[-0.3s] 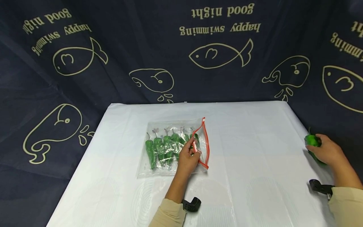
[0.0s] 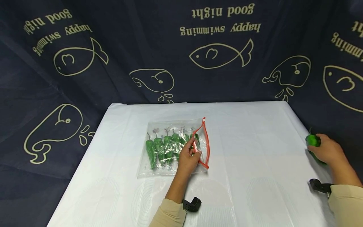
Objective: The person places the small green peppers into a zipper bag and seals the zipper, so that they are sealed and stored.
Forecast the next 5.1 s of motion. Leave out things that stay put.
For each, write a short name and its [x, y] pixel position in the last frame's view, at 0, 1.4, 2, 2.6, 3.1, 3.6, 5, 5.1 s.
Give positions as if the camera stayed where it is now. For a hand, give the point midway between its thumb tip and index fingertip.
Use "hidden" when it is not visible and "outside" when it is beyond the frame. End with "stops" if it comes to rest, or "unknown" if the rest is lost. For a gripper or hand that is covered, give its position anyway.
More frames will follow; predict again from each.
small green pepper: [316, 148] [282, 137] [250, 136] [223, 142] [210, 148] [205, 145] [201, 146] [201, 146]
right hand: [319, 141] [284, 130] [253, 128] [223, 134] [208, 141] [204, 138] stops

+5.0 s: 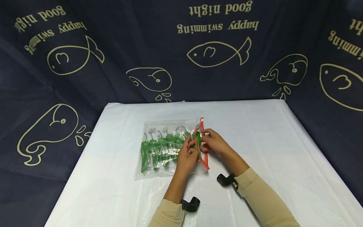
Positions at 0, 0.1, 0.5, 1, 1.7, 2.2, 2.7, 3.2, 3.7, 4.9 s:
left hand: [195, 142] [195, 142] [204, 150] [206, 156] [207, 160] [200, 132] [200, 117] [200, 121] stops
right hand: [202, 135] [202, 135] [205, 136] [207, 124] [201, 122] [203, 122] [203, 123] [203, 123] [202, 123] [203, 126]

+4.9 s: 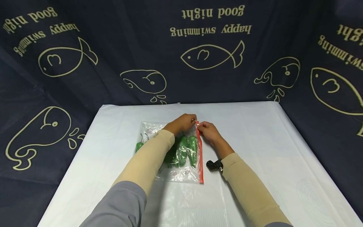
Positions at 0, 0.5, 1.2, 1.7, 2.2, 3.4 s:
left hand: [196, 122] [197, 124] [197, 122] [195, 121] [191, 117] [189, 115]
right hand: [198, 128] [197, 128] [198, 134] [197, 140] [197, 148] [198, 169]

